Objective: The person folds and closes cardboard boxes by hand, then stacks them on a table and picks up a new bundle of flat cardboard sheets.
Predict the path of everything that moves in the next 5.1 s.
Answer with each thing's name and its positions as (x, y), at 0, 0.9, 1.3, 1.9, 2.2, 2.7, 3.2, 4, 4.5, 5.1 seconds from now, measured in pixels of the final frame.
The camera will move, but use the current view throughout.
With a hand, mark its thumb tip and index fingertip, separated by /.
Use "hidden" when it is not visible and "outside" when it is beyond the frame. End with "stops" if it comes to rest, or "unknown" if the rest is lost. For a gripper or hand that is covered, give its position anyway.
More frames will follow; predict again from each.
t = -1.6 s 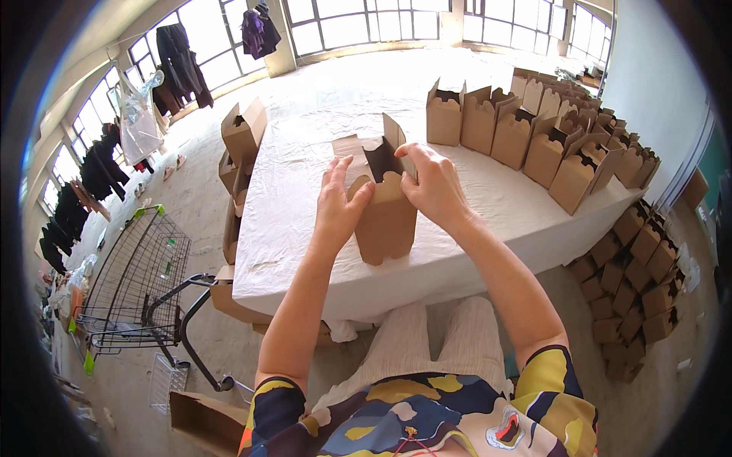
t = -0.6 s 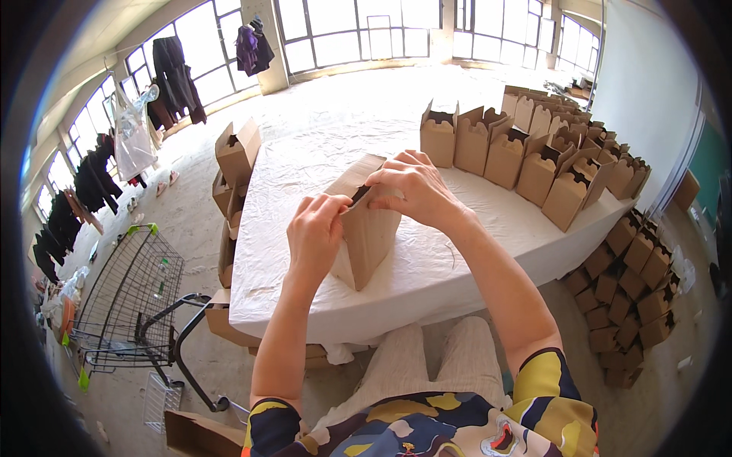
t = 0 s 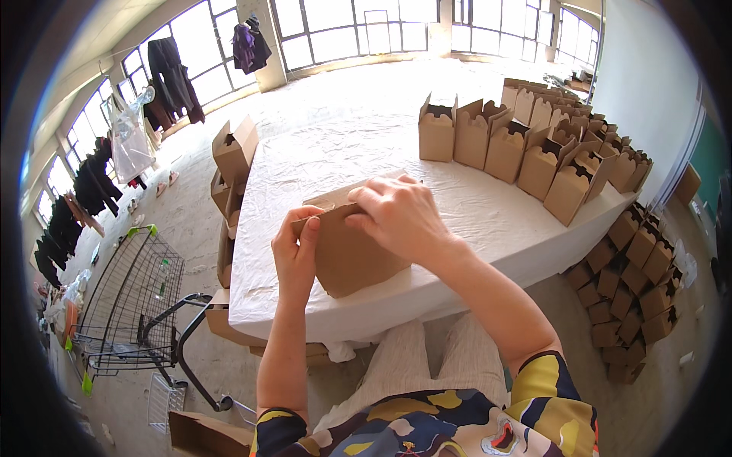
brown cardboard box with folded flaps: (357, 242) (350, 231) (350, 231) (352, 232) (353, 227) (339, 221) (355, 228) (358, 231) (363, 235) (365, 237)
left hand: (313, 215)/(317, 214) (299, 208)/(298, 197) (305, 223)/(317, 214) (308, 215)/(316, 204) (303, 216)/(293, 195) (301, 171)/(296, 159) (332, 183)/(329, 170) (346, 201)/(352, 198) (331, 191)/(341, 195) (327, 181)/(342, 181)
right hand: (354, 218)/(365, 203) (364, 195)/(379, 202) (365, 205)/(361, 188) (366, 203)/(367, 180) (376, 197)/(385, 168) (363, 236)/(378, 197) (367, 238)/(377, 209) (366, 210)/(361, 210) (351, 182)/(348, 162) (352, 191)/(344, 191)

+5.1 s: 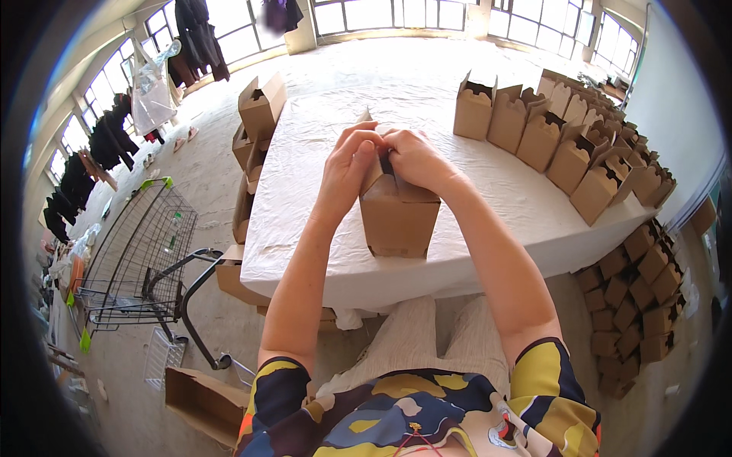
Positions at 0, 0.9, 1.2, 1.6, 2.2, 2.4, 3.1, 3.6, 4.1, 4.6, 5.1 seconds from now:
left hand: (369, 139)/(382, 141) (380, 144)/(374, 143) (380, 143)/(370, 142) (387, 162)/(380, 154) (380, 171)/(383, 160) (379, 158)/(372, 130) (370, 150)/(382, 142) (350, 156)/(356, 143) (346, 197)/(327, 138) (335, 232)/(337, 222) (327, 230)/(309, 178)
right hand: (389, 155)/(379, 153) (377, 194)/(380, 169) (383, 193)/(384, 171) (387, 183)/(386, 170) (398, 170)/(393, 159) (409, 155)/(408, 142) (409, 170)/(405, 135) (434, 191)/(443, 167) (458, 225)/(437, 205) (443, 242)/(442, 237) (451, 225)/(468, 178)

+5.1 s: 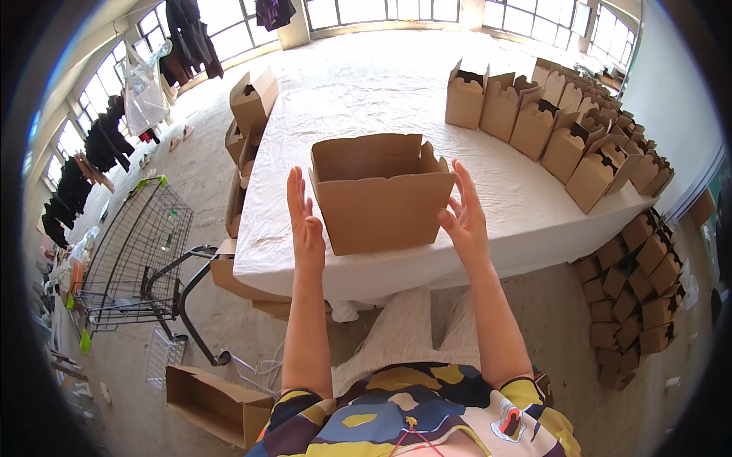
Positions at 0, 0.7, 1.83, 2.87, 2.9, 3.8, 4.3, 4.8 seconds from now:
left hand: (313, 220)/(297, 170) (333, 220)/(323, 157) (345, 199)/(339, 170) (351, 189)/(357, 185) (350, 187)/(357, 182) (344, 184)/(346, 169) (347, 195)/(353, 191) (350, 223)/(343, 205)
right hand: (440, 213)/(458, 166) (444, 185)/(446, 154) (434, 193)/(422, 187) (436, 188)/(425, 186) (436, 187)/(425, 186) (431, 176)/(434, 163) (434, 188)/(427, 159) (436, 193)/(423, 162)

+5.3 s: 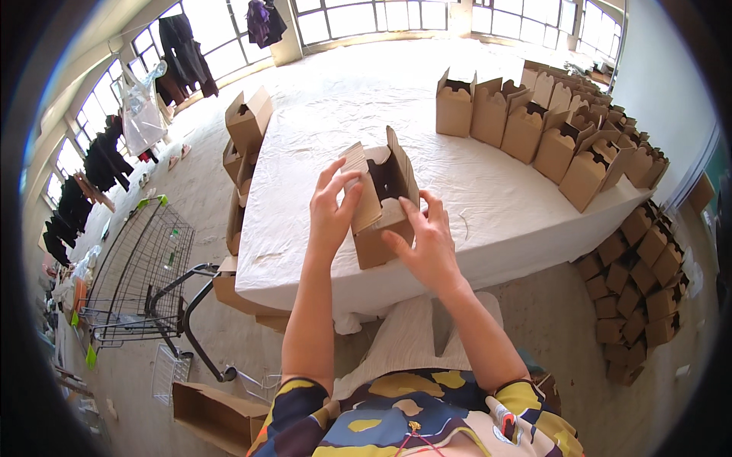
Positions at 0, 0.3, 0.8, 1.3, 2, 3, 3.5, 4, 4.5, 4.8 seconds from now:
brown cardboard box with folded flaps: (381, 203) (375, 193) (363, 194) (355, 189) (369, 209) (360, 214) (364, 218) (369, 219) (366, 200) (385, 200)
left hand: (359, 183)/(358, 173) (386, 232)/(366, 206) (340, 217)/(349, 204) (370, 205)/(354, 190) (330, 207)/(329, 201) (328, 216)/(334, 212) (385, 200)/(358, 160) (386, 206)/(361, 168) (375, 226)/(357, 180) (372, 238)/(352, 193)
right hand: (386, 233)/(408, 199) (391, 241)/(394, 205) (380, 246)/(374, 214) (402, 187)/(406, 170) (423, 181)/(421, 175) (381, 182)/(382, 158) (375, 191)/(376, 167) (375, 194)/(375, 168) (365, 207)/(372, 176) (370, 208)/(374, 179)

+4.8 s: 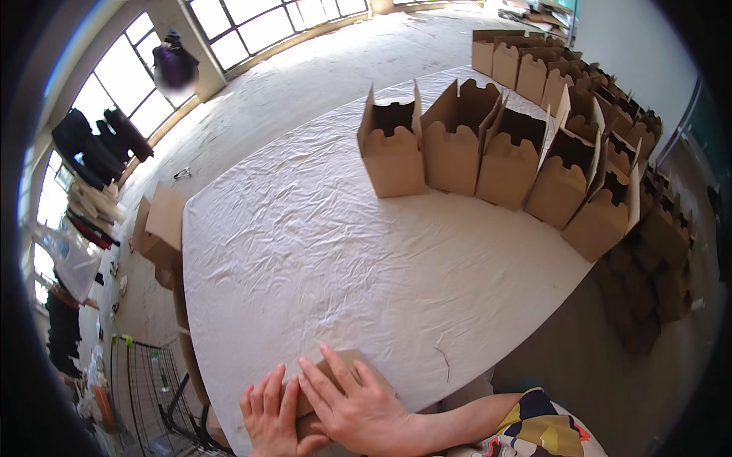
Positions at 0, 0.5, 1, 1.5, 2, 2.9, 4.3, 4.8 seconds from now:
brown cardboard box with folded flaps: (332, 394) (337, 398) (329, 388) (335, 396) (481, 247) (470, 250) stops
open brown cardboard box: (579, 114) (579, 114) (579, 114) (579, 114) (579, 114) (579, 114) (585, 101) (587, 105)
open brown cardboard box: (619, 158) (619, 158) (619, 158) (619, 158) (619, 158) (619, 158) (615, 126) (611, 129)
left hand: (335, 436)/(291, 379) (334, 425)/(297, 377) (325, 409)/(299, 365) (325, 427)/(306, 360) (486, 284)/(445, 227) (598, 131)/(580, 101) (598, 119)/(599, 110) (621, 140)/(614, 124)
right hand: (317, 418)/(307, 375) (325, 408)/(308, 375) (356, 393)/(348, 367) (444, 415)/(442, 400) (596, 277)/(586, 260) (620, 201)/(613, 203) (614, 156)/(605, 160) (615, 188)/(607, 198)

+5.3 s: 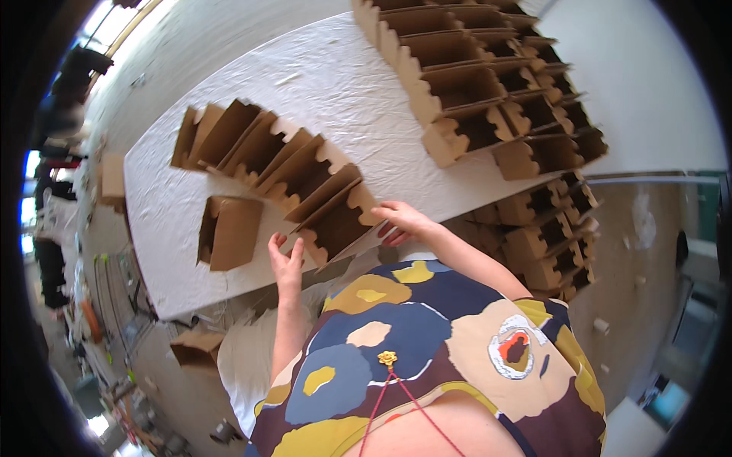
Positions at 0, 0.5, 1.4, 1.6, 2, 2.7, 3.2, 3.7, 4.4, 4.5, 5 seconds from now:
open brown cardboard box: (337, 223) (434, 215) (489, 175) (475, 179) stops
open brown cardboard box: (303, 177) (303, 177) (303, 177) (303, 177) (303, 177) (302, 185) (343, 135) (321, 39) (337, 31) (337, 30) (312, 18)
open brown cardboard box: (265, 152) (265, 152) (265, 152) (265, 152) (265, 152) (265, 155) (310, 91) (305, 7) (322, 3) (321, 2) outside
left hand: (300, 242)/(284, 234) (396, 244)/(386, 211) (458, 212)/(441, 179) (438, 213)/(427, 187) (332, 203)/(332, 190) (249, 199)/(248, 193) (289, 191)/(287, 186) (315, 197)/(309, 187) (315, 197)/(307, 189) (315, 197)/(306, 188) (319, 189)/(311, 183)
right hand: (373, 212)/(379, 208) (470, 210)/(464, 206) (496, 193)/(484, 193) (490, 200)/(480, 200) (437, 231)/(430, 231) (306, 156)/(297, 152) (362, 100)/(361, 101) (335, 20)/(335, 22) (346, 13)/(345, 15) (346, 12)/(345, 14) (265, 71)/(252, 67)

